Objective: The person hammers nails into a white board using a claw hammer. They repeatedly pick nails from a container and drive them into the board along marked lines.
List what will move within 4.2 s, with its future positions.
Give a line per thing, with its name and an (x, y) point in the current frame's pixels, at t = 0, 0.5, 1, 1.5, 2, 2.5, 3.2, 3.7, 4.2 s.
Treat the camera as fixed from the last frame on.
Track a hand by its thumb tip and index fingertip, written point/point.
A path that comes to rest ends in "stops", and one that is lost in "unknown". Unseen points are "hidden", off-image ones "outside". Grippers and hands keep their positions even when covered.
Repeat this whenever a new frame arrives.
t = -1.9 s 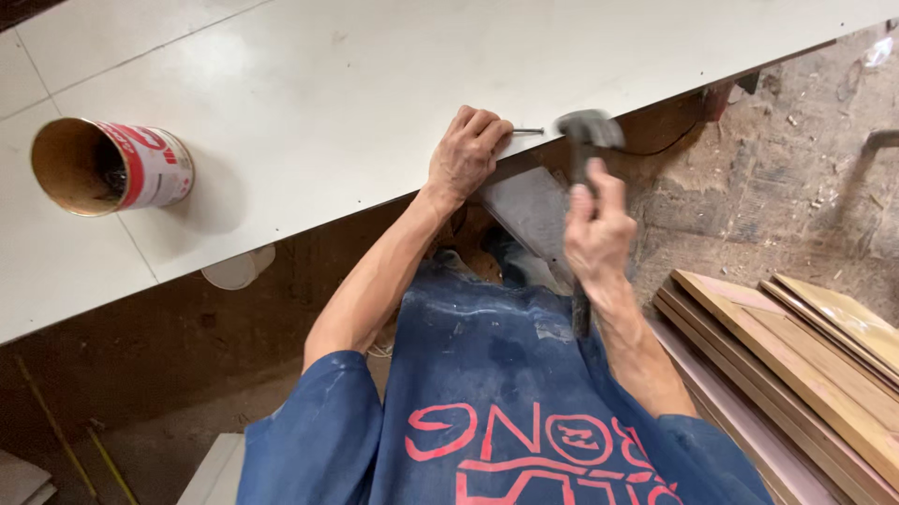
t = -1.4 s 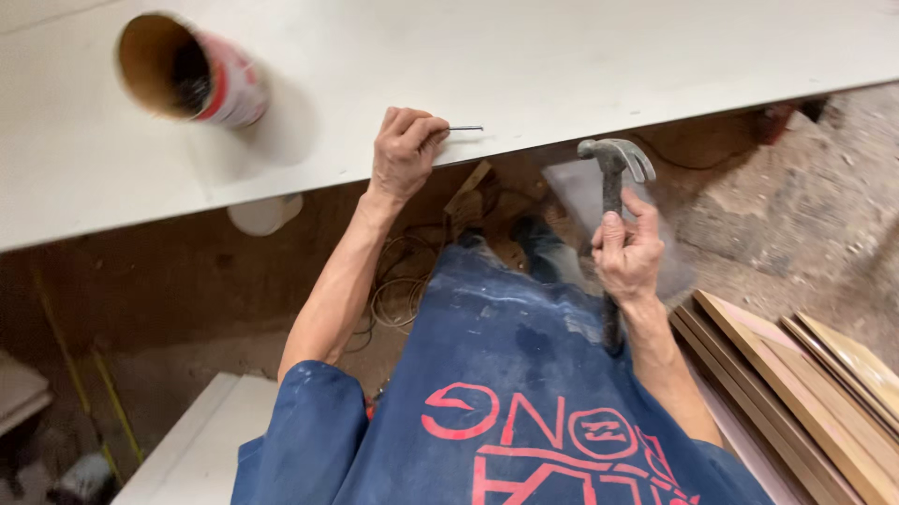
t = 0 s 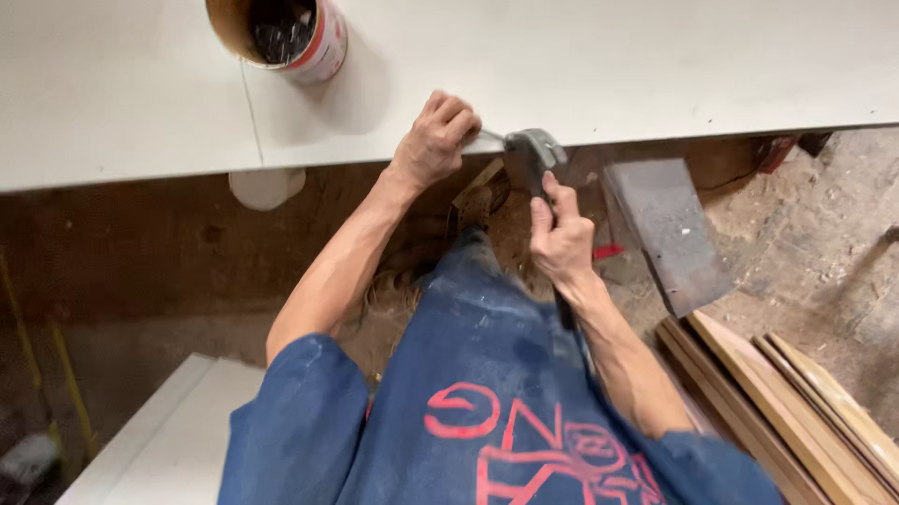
claw hammer: (545, 203) (554, 236) (568, 213) (530, 248) (486, 277) (456, 248) (434, 229) (451, 255) (402, 243)
long steel nail: (490, 135) (492, 131) (496, 129) (500, 119) (406, 143) (410, 151) (412, 152) (366, 146) (295, 153)
left hand: (471, 129)/(472, 129) (480, 124)/(476, 124) (480, 122)/(477, 122) (483, 112)/(480, 113) (391, 141)/(388, 137) (393, 150)/(392, 147) (398, 148)/(395, 145) (352, 146)/(347, 141) (281, 150)/(276, 145)
right hand: (542, 203)/(548, 183) (552, 235)/(566, 212) (563, 225)/(576, 205) (527, 244)/(538, 224) (483, 271)/(498, 255) (451, 247)/(470, 226) (431, 224)/(445, 210) (444, 247)/(465, 227) (394, 237)/(410, 214)

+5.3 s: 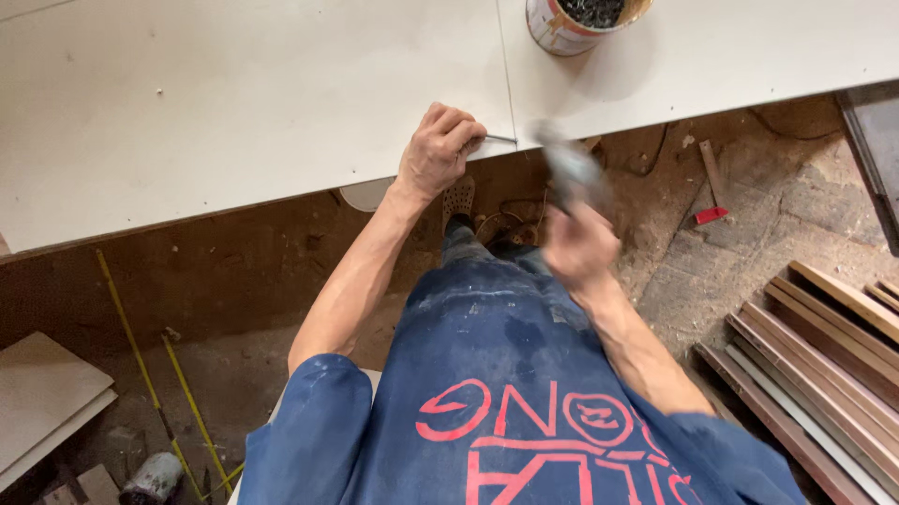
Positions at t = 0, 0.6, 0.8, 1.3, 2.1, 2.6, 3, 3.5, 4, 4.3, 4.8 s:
claw hammer: (573, 203) (569, 222) (549, 223) (516, 258) (440, 239) (415, 230) (414, 225) (431, 234) (411, 239) (439, 223) (445, 226)
long steel nail: (497, 139) (472, 152) (467, 176) (419, 208) (360, 158) (366, 163) (367, 159) (366, 160) (368, 162) (376, 156) (389, 166)
left hand: (480, 138)/(480, 133) (456, 166)/(452, 157) (454, 185)/(450, 181) (406, 215)/(405, 216) (346, 160)/(339, 157) (351, 162)/(347, 161) (347, 156)/(346, 155) (351, 162)/(346, 158) (351, 161)/(347, 158) (361, 156)/(354, 154) (351, 172)/(374, 159)
right hand: (561, 212)/(558, 197) (561, 217)/(575, 192) (543, 219)/(553, 194) (507, 258)/(518, 229) (430, 237)/(447, 211) (405, 223)/(421, 198) (407, 219)/(416, 198) (420, 230)/(440, 206) (398, 249)/(405, 249) (434, 227)/(453, 204) (438, 224)/(453, 199)

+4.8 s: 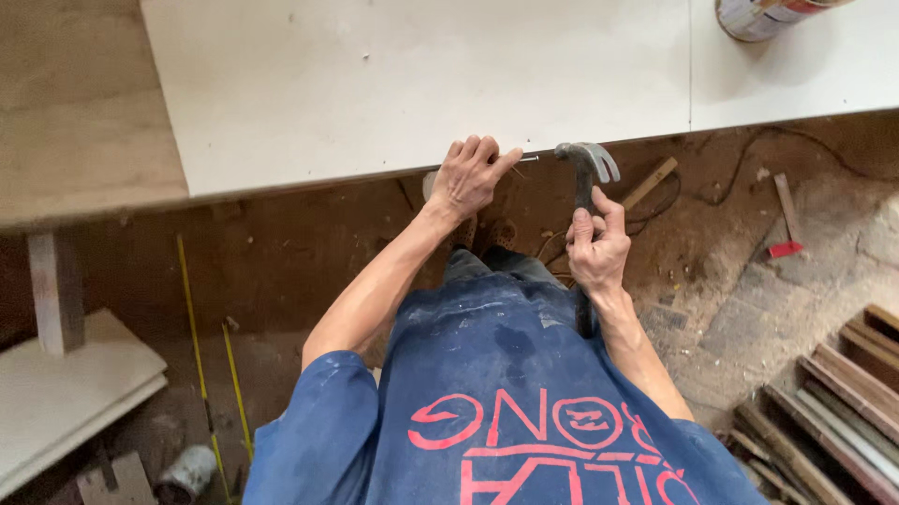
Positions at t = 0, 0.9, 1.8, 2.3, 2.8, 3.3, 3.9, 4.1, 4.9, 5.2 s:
claw hammer: (583, 217) (471, 211) (402, 213) (428, 204) (426, 204) (436, 214) (366, 217) (358, 218) (374, 204) (383, 204)
long steel nail: (527, 159) (385, 156) (386, 166) (383, 162) (381, 160) (346, 157) (310, 166) (308, 164) (315, 157) (349, 185)
left hand: (488, 162)/(514, 151) (373, 154)/(370, 153) (367, 165)/(369, 163) (370, 164)/(363, 160) (364, 163)/(361, 159) (336, 157)/(328, 156) (297, 169)/(292, 167) (295, 167)/(292, 165) (303, 161)/(298, 159) (335, 185)/(332, 180)
right hand: (578, 214)/(593, 192) (475, 209)/(485, 185) (421, 214)/(423, 191) (444, 208)/(458, 182) (442, 206)/(454, 181) (447, 217)/(462, 195) (387, 217)/(397, 192) (378, 215)/(386, 189) (393, 197)/(404, 174) (400, 195)/(410, 170)

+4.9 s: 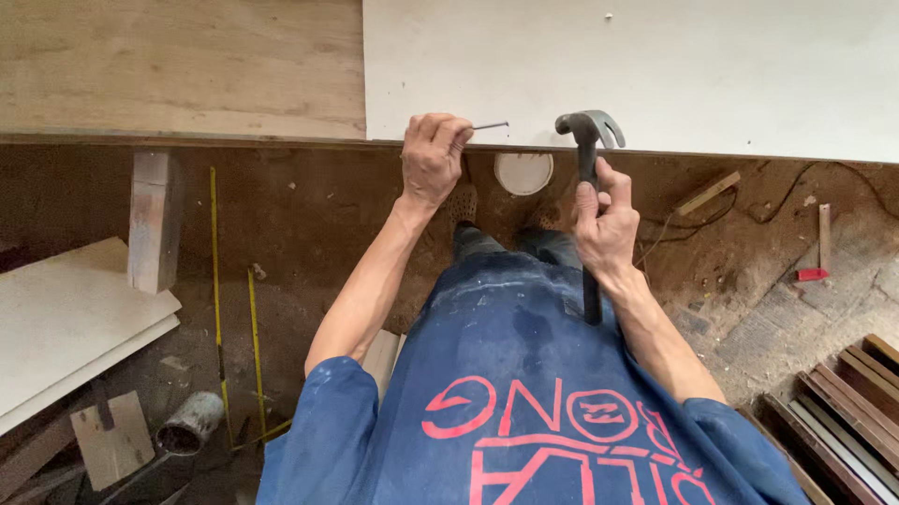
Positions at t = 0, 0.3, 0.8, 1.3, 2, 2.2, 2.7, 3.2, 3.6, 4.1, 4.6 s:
claw hammer: (589, 194) (589, 194) (621, 110) (664, 76) (672, 112) (672, 112) (672, 112) (655, 74) (702, 3) outside outside
long steel nail: (489, 126) (522, 164) (495, 50) (528, 12) outside outside (864, 62) outside outside outside outside
left hand: (475, 129)/(468, 126) (506, 161)/(503, 155) (476, 72)/(481, 82) (520, 28)/(511, 41) outside outside (837, 62)/(830, 62) outside outside outside outside
right hand: (583, 186)/(597, 164) (583, 184)/(597, 159) (601, 130)/(619, 103) (623, 102)/(630, 70) outside outside outside (646, 114)/(661, 85) (667, 39)/(666, 42) outside outside

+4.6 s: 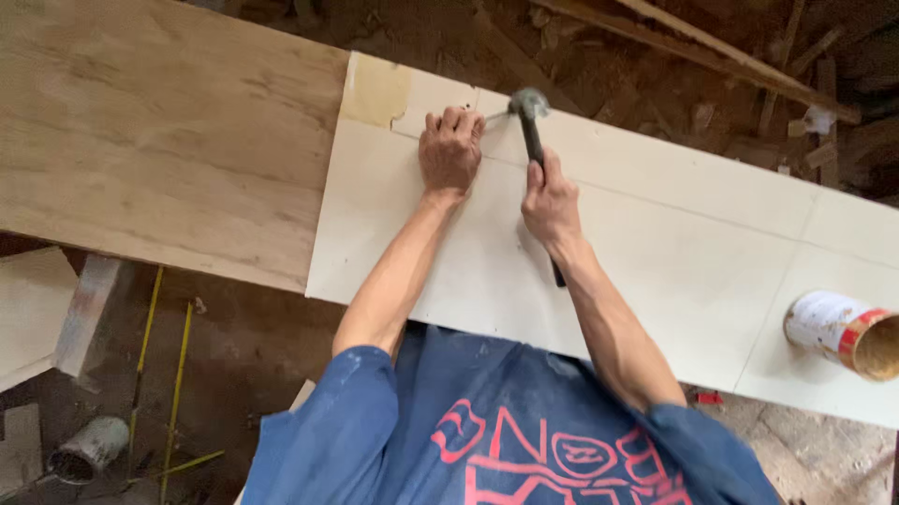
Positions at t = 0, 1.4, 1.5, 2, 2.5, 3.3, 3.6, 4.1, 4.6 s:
claw hammer: (538, 168) (565, 197) (563, 208) (573, 158) (608, 235) (604, 212) (645, 201) (632, 230) (589, 219)
long steel nail: (496, 116) (492, 112) (493, 113) (492, 117) (526, 139) (562, 143) stops
left hand: (483, 122)/(476, 125) (477, 120)/(470, 120) (480, 120)/(472, 119) (479, 122)/(473, 122) (510, 140)/(504, 139) (544, 141)/(543, 139) (550, 141)/(548, 140) (555, 136)/(553, 134) (550, 144)/(550, 141)
right hand: (546, 158)/(551, 144) (562, 189)/(560, 186) (558, 197)/(554, 194) (558, 173)/(566, 149) (607, 230)/(597, 223) (598, 204)/(612, 182) (628, 212)/(653, 183) (635, 222)/(654, 196) (590, 205)/(607, 178)

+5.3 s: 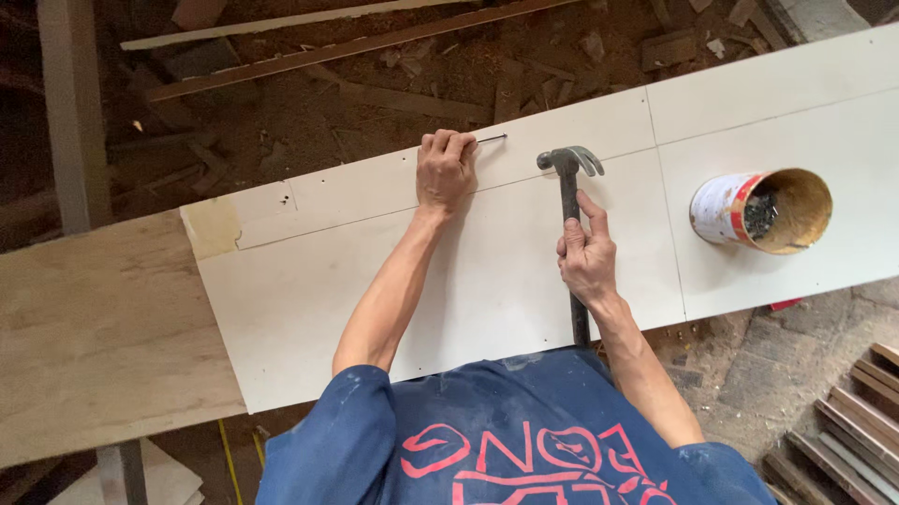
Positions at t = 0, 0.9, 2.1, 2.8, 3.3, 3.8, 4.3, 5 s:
claw hammer: (572, 227) (531, 199) (586, 253) (625, 238) (625, 238) (609, 259) (833, 184) (734, 115)
long steel nail: (490, 139) (489, 140) (510, 160) (488, 140) (419, 271) (522, 332) (611, 102) (586, 101)
red and white can of nails: (760, 212) (760, 212) (760, 212) (739, 202) (553, 249) (503, 268) stops
left hand: (475, 141)/(472, 139) (475, 142)/(472, 143) (491, 162)/(492, 150) (480, 149)/(478, 153) (425, 287)/(423, 287) (524, 355)/(515, 347) (599, 114)/(596, 114) (576, 116)/(575, 114)
right hand: (568, 222)/(576, 193) (535, 189)/(541, 165) (564, 235)/(561, 217) (748, 223)/(788, 189) (579, 244)/(560, 201) (576, 240)/(588, 229) (742, 181)/(734, 161) (658, 121)/(655, 88)

